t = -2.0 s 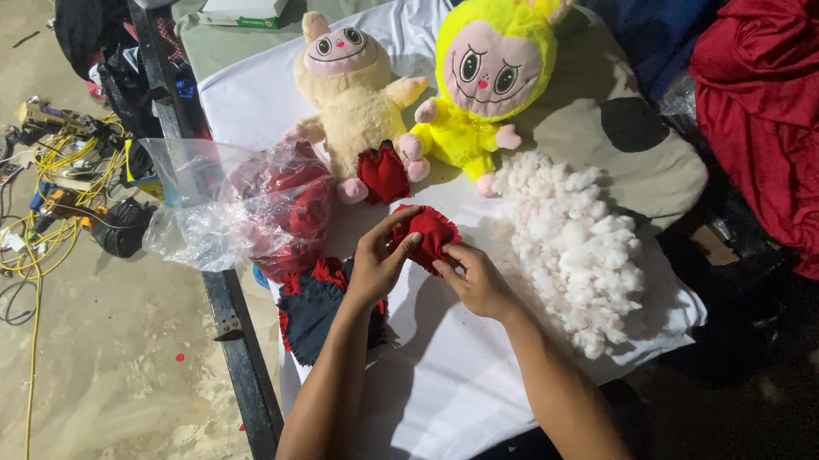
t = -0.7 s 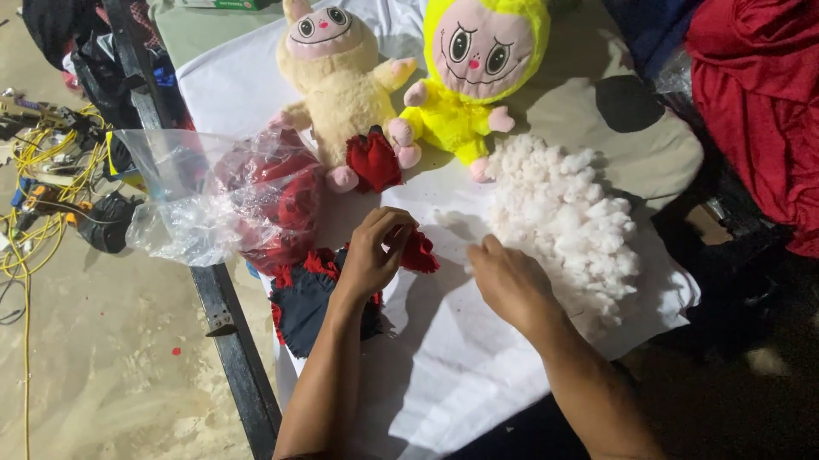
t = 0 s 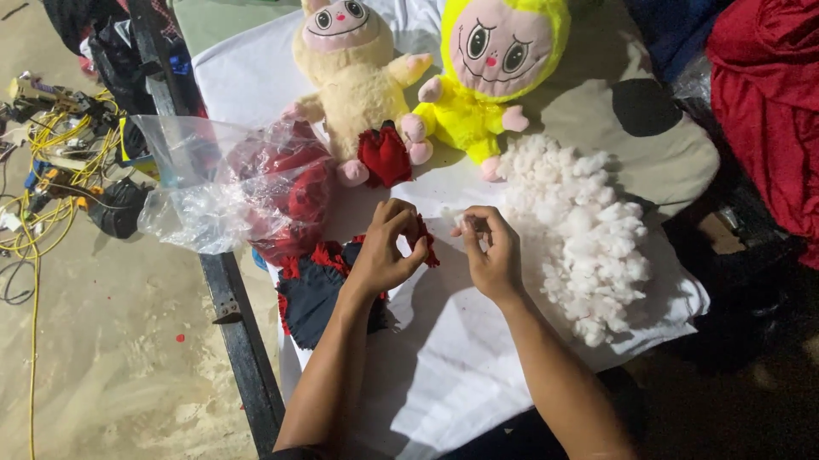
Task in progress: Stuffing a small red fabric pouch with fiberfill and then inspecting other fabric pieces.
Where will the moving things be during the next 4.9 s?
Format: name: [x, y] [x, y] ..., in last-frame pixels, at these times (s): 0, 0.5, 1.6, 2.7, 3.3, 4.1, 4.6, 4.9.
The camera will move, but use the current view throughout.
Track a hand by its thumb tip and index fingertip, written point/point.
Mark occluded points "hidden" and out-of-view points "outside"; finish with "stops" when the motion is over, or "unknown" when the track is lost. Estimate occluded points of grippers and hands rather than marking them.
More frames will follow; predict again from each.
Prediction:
small red fabric pouch: [422, 240] [422, 235] [427, 241] [430, 259] [426, 237] [413, 235] stops
tuft of white fiberfill: [458, 224] [450, 226] hidden hidden hidden [467, 225] [452, 235] [442, 247]
left hand: [429, 242]/[412, 245] [432, 232]/[426, 236] [425, 230]/[423, 222] [436, 231]/[439, 235] [434, 258]/[430, 206] [417, 252]/[416, 216] [424, 255]/[416, 219] [424, 259]/[422, 225]
right hand: [468, 222]/[463, 220] [458, 225]/[452, 223] [447, 258]/[440, 258] [432, 264]/[440, 264] [432, 248]/[442, 253] [465, 230]/[463, 211] [457, 235]/[458, 223] [440, 248]/[439, 239]

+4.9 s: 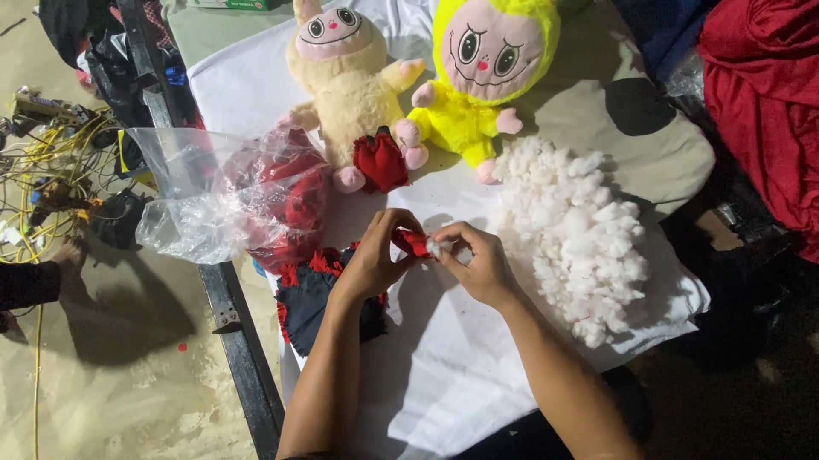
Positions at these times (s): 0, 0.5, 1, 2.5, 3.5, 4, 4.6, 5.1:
small red fabric pouch: [411, 241] [426, 232] [425, 226] [431, 225] [431, 224] [430, 222] [428, 223] [424, 223]
tuft of white fiberfill: [439, 248] [449, 232] [438, 235] [432, 243] [432, 247] hidden hidden hidden
left hand: [421, 260]/[419, 227] [435, 241]/[422, 245] [434, 238]/[431, 231] [434, 241]/[430, 240] [433, 237]/[429, 232] [434, 244]/[425, 231] [427, 228]/[421, 207] [428, 229]/[419, 192]
right hand: [436, 249]/[435, 240] [452, 239]/[449, 229] [436, 237]/[437, 233] [439, 242]/[441, 230] [440, 247]/[447, 233] [441, 238]/[436, 242] [441, 241]/[430, 235] [429, 245]/[443, 236]

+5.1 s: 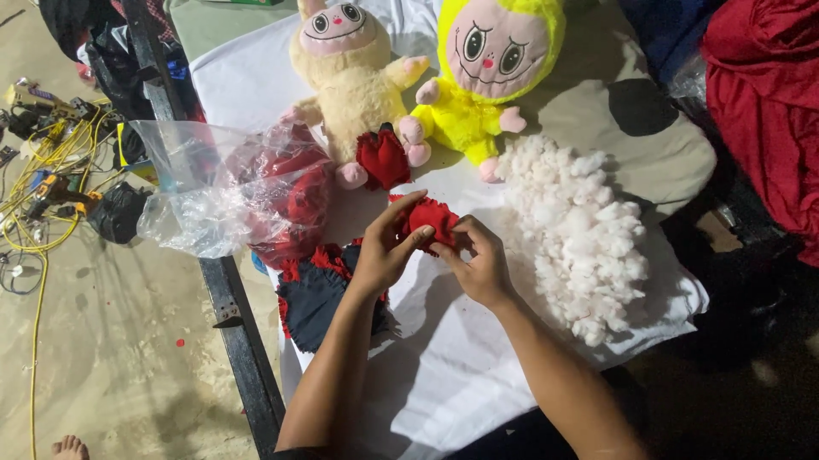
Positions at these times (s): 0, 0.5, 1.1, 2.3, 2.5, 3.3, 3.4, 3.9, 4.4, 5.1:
small red fabric pouch: [427, 222] [429, 223] [432, 224] [431, 218] [432, 216] [426, 248] stops
left hand: [432, 228]/[424, 191] [429, 224]/[425, 190] [432, 226]/[427, 190] [431, 224]/[420, 188] [425, 221]/[419, 187] [420, 228]/[424, 225] [411, 226]/[417, 224] [410, 231]/[421, 227] [413, 232]/[424, 228] [412, 225]/[422, 224]
right hand: [432, 244]/[446, 236] [442, 234]/[444, 245] [440, 237]/[442, 256] [439, 242]/[439, 252] [441, 244]/[444, 251] [438, 263]/[438, 254] [445, 254]/[449, 234] [505, 301]/[501, 288] [481, 244]/[468, 237] [482, 252]/[469, 233]

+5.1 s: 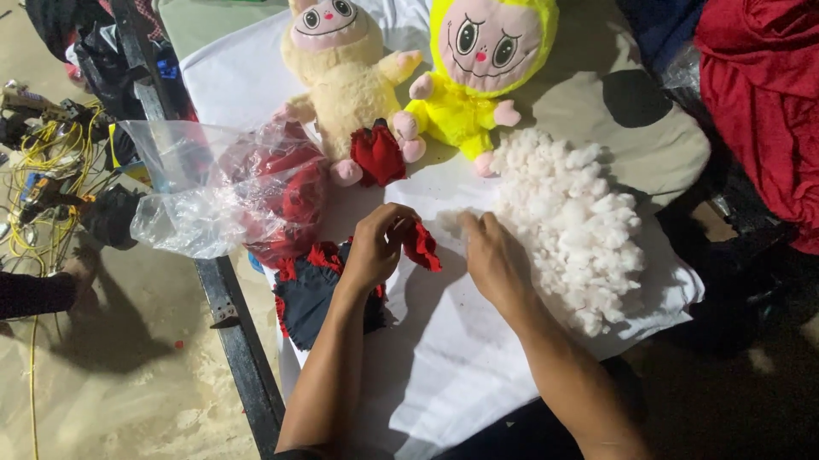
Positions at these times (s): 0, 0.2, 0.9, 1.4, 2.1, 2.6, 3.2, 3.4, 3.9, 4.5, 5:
small red fabric pouch: [417, 243] [418, 242] [420, 240] [421, 239] [420, 244] [420, 243] [425, 246] [420, 239] [420, 245] [420, 224] [430, 225]
tuft of white fiberfill: hidden [474, 226] [438, 238] [437, 241] hidden hidden hidden hidden hidden hidden hidden
loose clump of white fiberfill: [449, 220] [447, 206] [456, 198] stops
left hand: [408, 221]/[418, 219] [407, 220]/[417, 219] [407, 221]/[416, 216] [405, 220]/[413, 216] [409, 223]/[417, 221] [419, 222]/[420, 220] [422, 219]/[423, 223] [411, 213]/[413, 217] [410, 215]/[415, 220] [421, 225]/[398, 191] [430, 222]/[432, 199]
right hand: [479, 245]/[465, 227] [474, 227]/[475, 212] [424, 251]/[433, 236] [435, 249]/[431, 241] [432, 257]/[437, 260] [429, 244]/[432, 239] [439, 257]/[428, 247] [431, 251]/[436, 223] [436, 249]/[423, 242] [433, 247]/[447, 237] [425, 249]/[440, 263]

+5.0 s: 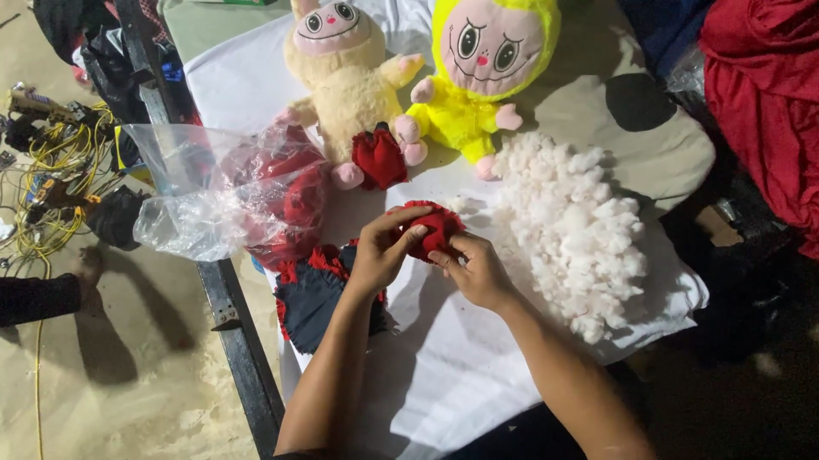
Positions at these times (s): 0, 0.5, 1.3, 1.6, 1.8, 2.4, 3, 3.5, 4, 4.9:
small red fabric pouch: [431, 230] [424, 218] [389, 208] [390, 214] [399, 214] [423, 224] [424, 220] [371, 198] [384, 198] [386, 167]
left hand: [431, 227]/[433, 205] [415, 218]/[408, 190] [370, 204]/[371, 184] [372, 206]/[374, 186] [392, 212]/[385, 186] [425, 239]/[414, 195] [431, 238]/[407, 180] [386, 210]/[347, 200] [388, 219]/[346, 187] [382, 188]/[370, 146]
right hand: [426, 254]/[441, 269] [433, 243]/[441, 240] [416, 281]/[424, 262] [431, 257]/[431, 256] [453, 234]/[456, 229] [451, 228]/[452, 227] [434, 243]/[445, 242] [464, 229]/[473, 211] [450, 240]/[444, 224] [470, 247]/[465, 243]

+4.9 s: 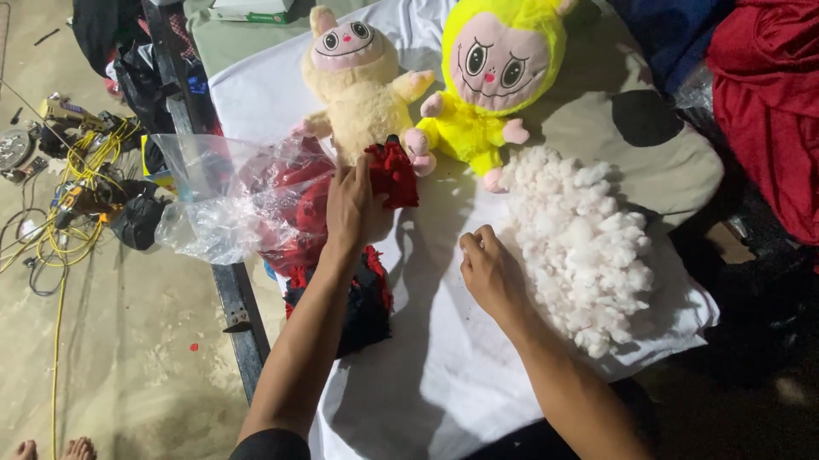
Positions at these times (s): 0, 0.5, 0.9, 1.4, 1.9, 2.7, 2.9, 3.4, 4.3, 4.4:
small dark navy fabric pouch: [307, 307] [307, 307] [307, 307] [326, 307] [307, 261] [439, 243] [439, 241] [441, 244] [433, 222] [439, 221]
loose clump of white fiberfill: hidden hidden hidden [456, 254] hidden hidden hidden hidden [435, 241] [440, 241]
left hand: [389, 198]/[377, 158] [387, 209]/[396, 194] [369, 328]/[352, 301] [314, 331]/[322, 321] [310, 276]/[299, 266] [440, 245]/[434, 248] [438, 244]/[434, 246] [437, 247]/[436, 242] [438, 242]/[439, 230] [440, 243]/[444, 232]
right hand: [473, 257]/[468, 253] [465, 256]/[467, 253] [469, 255]/[455, 247] [439, 278]/[454, 235] [453, 270]/[447, 262] [444, 249]/[449, 250] [451, 245]/[453, 248] [454, 244]/[457, 249] [446, 249]/[447, 245] [449, 247]/[451, 245]

